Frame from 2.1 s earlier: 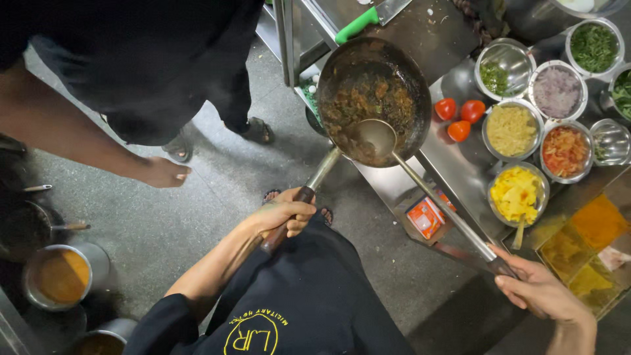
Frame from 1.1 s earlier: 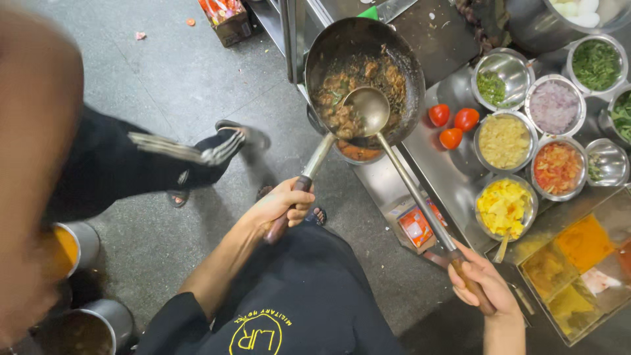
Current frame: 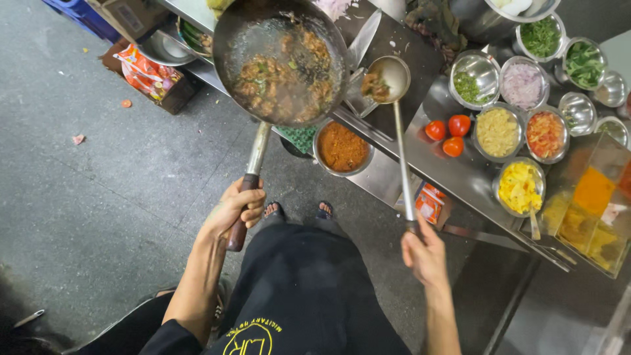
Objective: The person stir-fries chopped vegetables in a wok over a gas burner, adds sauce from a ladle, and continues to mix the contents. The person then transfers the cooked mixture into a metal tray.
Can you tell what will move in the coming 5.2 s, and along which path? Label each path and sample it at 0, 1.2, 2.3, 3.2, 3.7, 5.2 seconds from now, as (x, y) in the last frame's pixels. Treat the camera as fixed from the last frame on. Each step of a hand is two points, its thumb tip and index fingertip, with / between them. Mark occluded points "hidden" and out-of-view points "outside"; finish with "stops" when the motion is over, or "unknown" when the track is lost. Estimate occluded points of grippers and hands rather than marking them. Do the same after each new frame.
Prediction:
dark wok with wooden handle: (281, 62) (258, 40) (273, 40) (266, 47) (273, 42) (269, 31)
long steel ladle with wooden handle: (402, 153) (375, 136) (398, 105) (337, 144) (331, 130) (384, 117)
left hand: (262, 190)/(260, 184) (251, 169)/(249, 164) (256, 169)/(254, 164) (257, 170)/(252, 165) (262, 171)/(256, 166) (260, 159)/(255, 157)
right hand: (407, 235)/(415, 210) (375, 209)/(389, 188) (391, 199)/(406, 168) (386, 211)/(380, 182) (389, 190)/(368, 170) (394, 184)/(401, 160)

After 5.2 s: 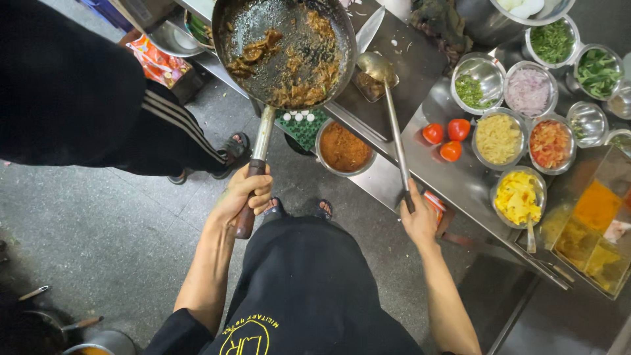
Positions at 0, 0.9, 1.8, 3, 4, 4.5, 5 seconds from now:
dark wok with wooden handle: (284, 49) (286, 52) (276, 57) (287, 59) (264, 55) stops
long steel ladle with wooden handle: (396, 133) (395, 117) (387, 140) (341, 145) (391, 136) (393, 128) (402, 147)
left hand: (270, 177)/(265, 175) (276, 184)/(273, 178) (273, 183)/(268, 178) (279, 188)/(274, 182) (263, 177)/(258, 174) stops
right hand: (403, 202)/(413, 178) (397, 207)/(411, 176) (435, 224)/(434, 187) (394, 217)/(374, 192) (390, 208)/(404, 185) (385, 202)/(401, 180) (387, 223)/(405, 200)

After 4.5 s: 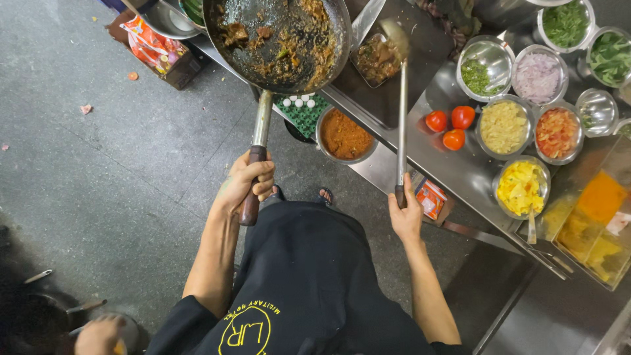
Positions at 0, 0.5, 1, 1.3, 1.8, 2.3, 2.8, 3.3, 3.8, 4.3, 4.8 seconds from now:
dark wok with wooden handle: (277, 37) (275, 34) (282, 36) (287, 40) (296, 43) (307, 39) (315, 45) (319, 48) (311, 45) (313, 18) (275, 3)
long steel ladle with wooden handle: (402, 118) (411, 138) (412, 124) (370, 79) (351, 99) (381, 100) (375, 104) (378, 70) (393, 123) (359, 141) (329, 135)
left hand: (271, 163)/(267, 159) (272, 161)/(267, 159) (275, 166)/(270, 162) (281, 167)/(278, 163) (290, 167)/(284, 163) (293, 168)/(286, 163) (300, 172)/(292, 169) (306, 175)/(299, 172) (293, 174)/(287, 171) (318, 161)/(309, 146) (276, 146)/(269, 132)
right hand: (392, 193)/(408, 172) (392, 214)/(412, 193) (391, 205)/(412, 182) (373, 171)/(388, 143) (368, 194)/(377, 164) (408, 187)/(412, 160) (403, 196)/(408, 167) (379, 169)/(392, 139) (433, 194)/(435, 169) (356, 218)/(370, 181) (364, 228)/(359, 181)

